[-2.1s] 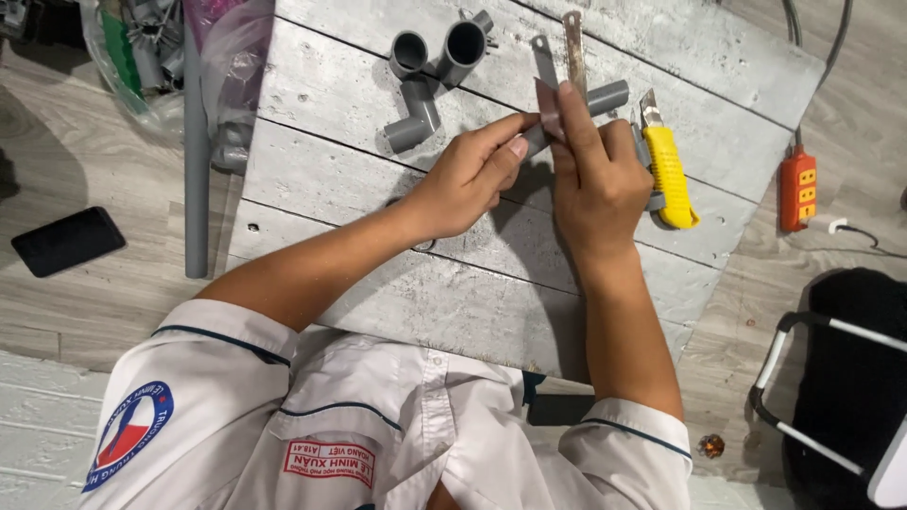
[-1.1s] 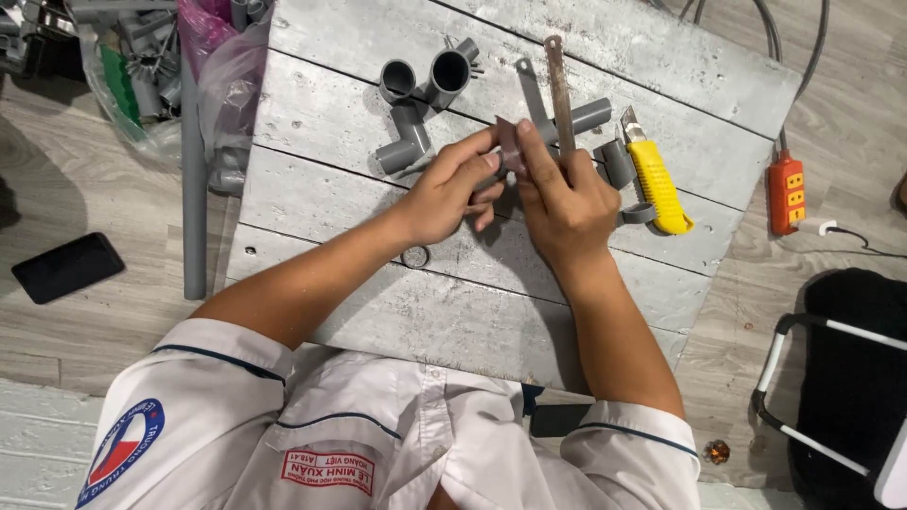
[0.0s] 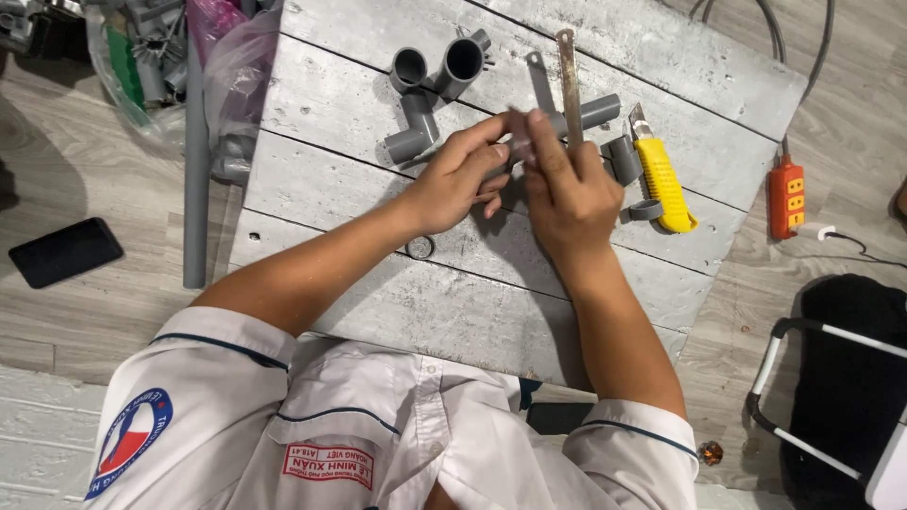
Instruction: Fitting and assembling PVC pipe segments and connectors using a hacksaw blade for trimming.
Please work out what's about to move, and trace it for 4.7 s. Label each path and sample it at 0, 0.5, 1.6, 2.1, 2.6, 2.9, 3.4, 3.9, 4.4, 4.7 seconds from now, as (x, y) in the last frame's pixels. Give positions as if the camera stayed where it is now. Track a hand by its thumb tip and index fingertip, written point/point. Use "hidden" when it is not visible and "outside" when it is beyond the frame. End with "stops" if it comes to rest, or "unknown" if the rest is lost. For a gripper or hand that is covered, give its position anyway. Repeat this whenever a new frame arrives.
grey PVC pipe with notched end: (490, 164) (496, 143) (496, 111) (504, 118) (511, 150) (514, 150) (519, 140) (515, 151) (509, 182) (511, 187)
reddish-brown sandpaper strip: (520, 137) (533, 109) (571, 154) (591, 134) (577, 134) (561, 146) (585, 137) (540, 203) (515, 239) (515, 239)
left hand: (507, 146)/(546, 119) (502, 138)/(538, 107) (483, 118)/(518, 80) (490, 127)/(517, 86) (494, 143)/(535, 117) (505, 151)/(538, 118) (512, 153)/(544, 119) (524, 166)/(536, 135) (526, 193)/(517, 167) (530, 201)/(518, 177)
right hand: (535, 155)/(539, 112) (538, 128)/(546, 90) (553, 195)/(562, 118) (587, 162)/(589, 128) (563, 140)/(584, 136) (565, 141)/(587, 136) (580, 148)/(591, 137) (564, 147)/(547, 172) (545, 144)/(537, 194) (554, 154)/(534, 194)

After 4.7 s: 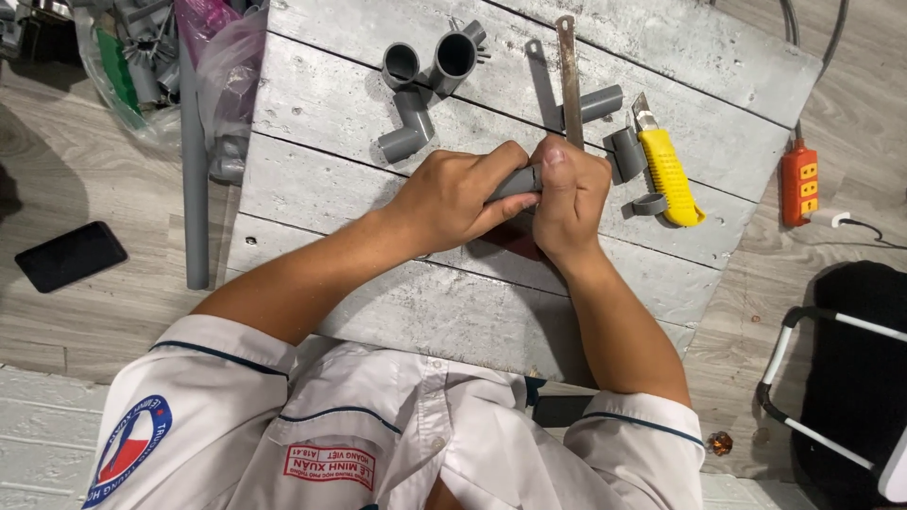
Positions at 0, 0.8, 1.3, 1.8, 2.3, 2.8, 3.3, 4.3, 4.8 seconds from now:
grey PVC pipe with notched end: (510, 184) (503, 154) (502, 155) (504, 159) (505, 152) (504, 153) (498, 148) (490, 135) (499, 149)
left hand: (530, 199)/(518, 173) (524, 170)/(523, 126) (527, 167)/(528, 145) (524, 175)/(529, 141) (521, 170)/(525, 128) (523, 170)/(523, 137) (519, 154)/(525, 155) (506, 126)/(508, 157) (509, 125)/(513, 175)
right hand: (555, 148)/(536, 189) (548, 144)/(542, 155) (573, 136)/(556, 162) (567, 146)/(571, 151) (555, 143)/(530, 166) (552, 153)/(530, 170) (556, 158)/(534, 166) (573, 137)/(556, 133) (555, 149)/(538, 154)

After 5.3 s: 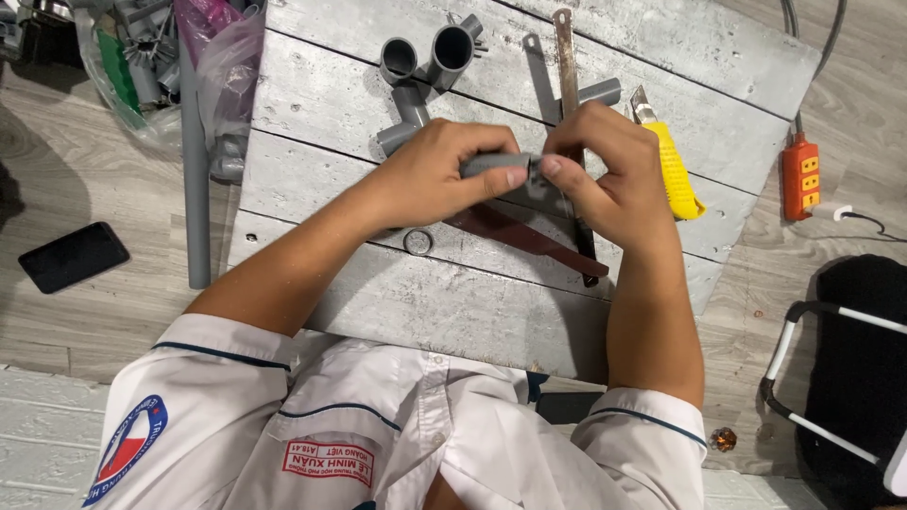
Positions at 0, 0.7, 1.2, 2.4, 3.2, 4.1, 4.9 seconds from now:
grey PVC pipe with notched end: (488, 167) (496, 183) (500, 182) (487, 106) (496, 135) (456, 88) (470, 125)
rusty hacksaw blade: (571, 102) (571, 102) (571, 102) (571, 102) (669, 140) (508, 134) (507, 127)
small curved grey PVC fragment: hidden hidden hidden (539, 118) (544, 144) (508, 85) (516, 87)
left hand: (521, 168)/(516, 176) (520, 199)/(500, 181) (523, 201)/(498, 179) (502, 119)/(497, 98) (521, 146)/(503, 116) (477, 82)/(453, 82) (478, 99)/(464, 110)
right hand: (542, 160)/(544, 150) (539, 158)/(571, 202) (538, 156)/(567, 198) (568, 237)/(603, 214) (620, 222)/(630, 220) (533, 206)/(530, 213) (547, 204)/(558, 198)

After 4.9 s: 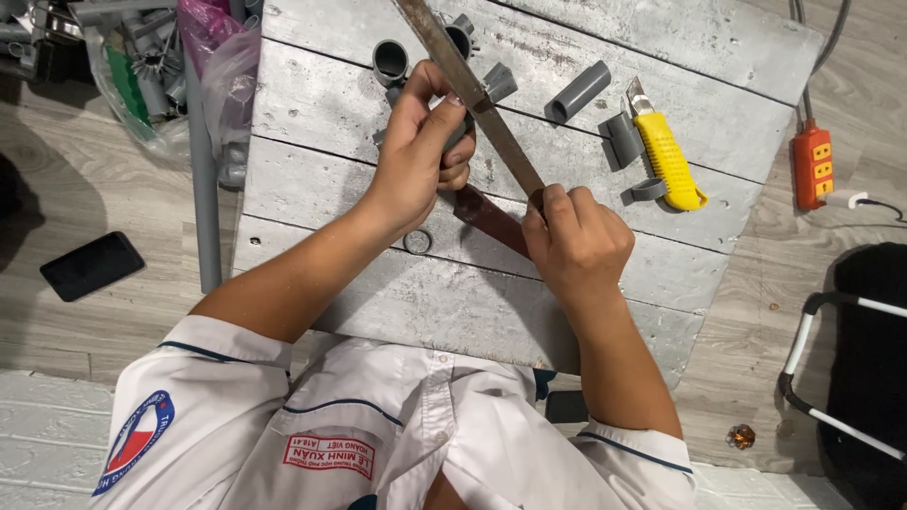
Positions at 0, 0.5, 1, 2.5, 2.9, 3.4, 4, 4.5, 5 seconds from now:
grey PVC pipe with notched end: (456, 122) (473, 123) (486, 136) (477, 145) (492, 156) (486, 141) (496, 164) (488, 184) (476, 193)
rusty hacksaw blade: (490, 122) (590, 113) (522, 112) (513, 116) stops
small curved grey PVC fragment: (500, 82) (521, 116) (537, 135) (517, 165) hidden hidden hidden (584, 143) (584, 143)
left hand: (462, 96)/(450, 107) (483, 115)/(474, 106) (508, 145)/(499, 108) (489, 133)/(509, 116) (501, 132)/(519, 145) (507, 138)/(513, 125) (517, 155)/(531, 152) (497, 190)/(488, 176) (502, 189)/(470, 194)
right hand: (539, 198)/(550, 192) (577, 197)/(586, 197) (549, 183)/(571, 179) (512, 180)/(524, 162) (531, 156)/(532, 176) (572, 164)/(591, 149) (550, 154)/(547, 170) (513, 186)/(523, 206) (492, 199)/(520, 238)

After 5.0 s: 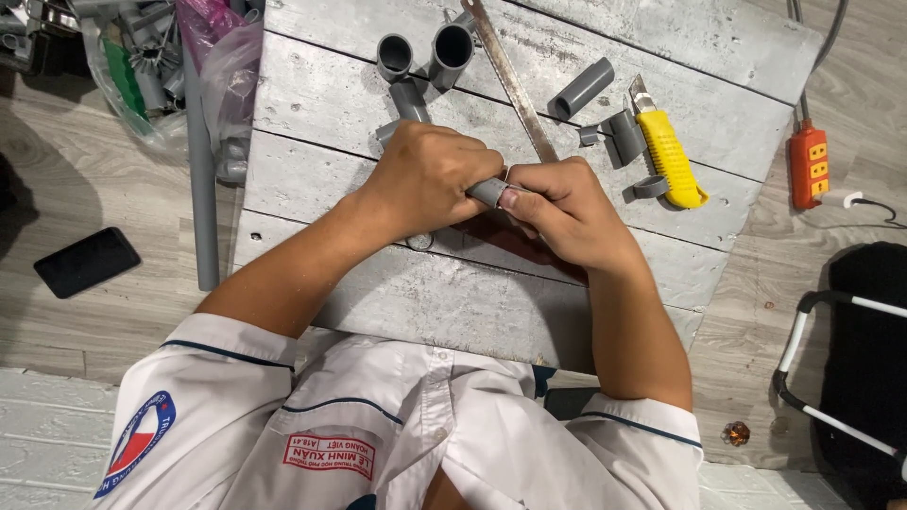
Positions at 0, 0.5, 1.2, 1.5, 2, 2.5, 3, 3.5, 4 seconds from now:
grey PVC pipe with notched end: (482, 188) (489, 173) (492, 139) (484, 137) (483, 138) (511, 171) (516, 145) (545, 161) (495, 57)
rusty hacksaw blade: (530, 122) (530, 122) (525, 106) (599, 111) (515, 124) (539, 107) (567, 102) (581, 73) (550, 64)
left hand: (507, 185)/(474, 189) (503, 186)/(492, 175) (515, 149)/(509, 133) (515, 148)/(482, 127) (514, 148)/(482, 130) (533, 174)/(510, 158) (553, 130)/(524, 118) (580, 169)/(546, 155) (541, 74)/(507, 66)
right hand: (498, 194)/(526, 234) (514, 177)/(535, 200) (562, 203)/(577, 198) (607, 197)/(613, 191) (548, 237)/(551, 240) (552, 219)/(554, 224) (574, 226)/(581, 219) (586, 190)/(590, 191) (575, 206)/(579, 214)

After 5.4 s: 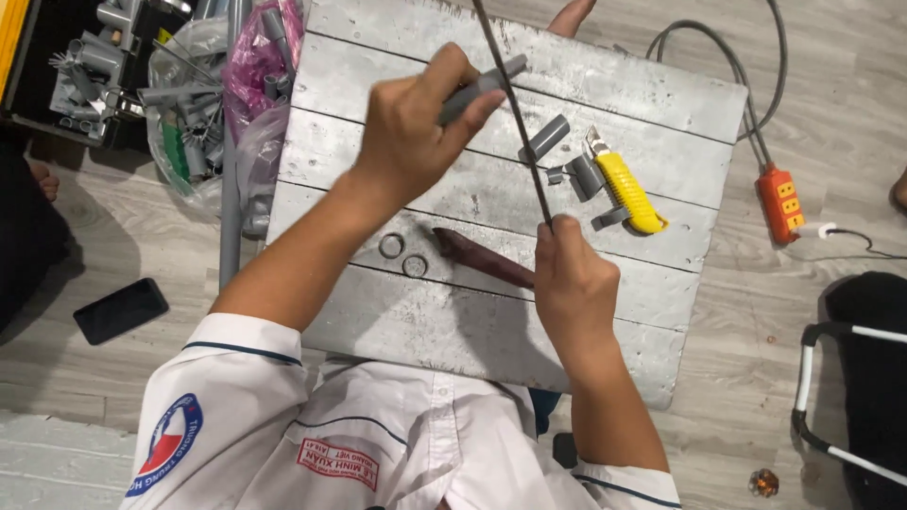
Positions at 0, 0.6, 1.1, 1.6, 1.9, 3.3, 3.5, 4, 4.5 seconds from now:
grey PVC pipe with notched end: (472, 93) (509, 180) (468, 150) (486, 172) (473, 151) (511, 202) (490, 163) (503, 181) (485, 122)
rusty hacksaw blade: (516, 113) (530, 127) (503, 139) (520, 134) (511, 157) (535, 144) (515, 146) (529, 146) (527, 149)
left hand: (509, 122)/(481, 111) (518, 179)/(492, 170) (503, 156)/(484, 153) (513, 159)/(496, 164) (490, 139)/(472, 153) (526, 180)/(506, 173) (520, 174)/(497, 168) (517, 166)/(493, 165) (517, 124)/(500, 125)
right hand: (549, 228)/(551, 237) (535, 223)/(537, 229) (526, 238)/(534, 239) (531, 235)/(538, 234) (527, 261)/(534, 256) (538, 235)/(539, 240) (535, 241)/(537, 244) (532, 246)/(542, 246) (541, 245)/(549, 246)

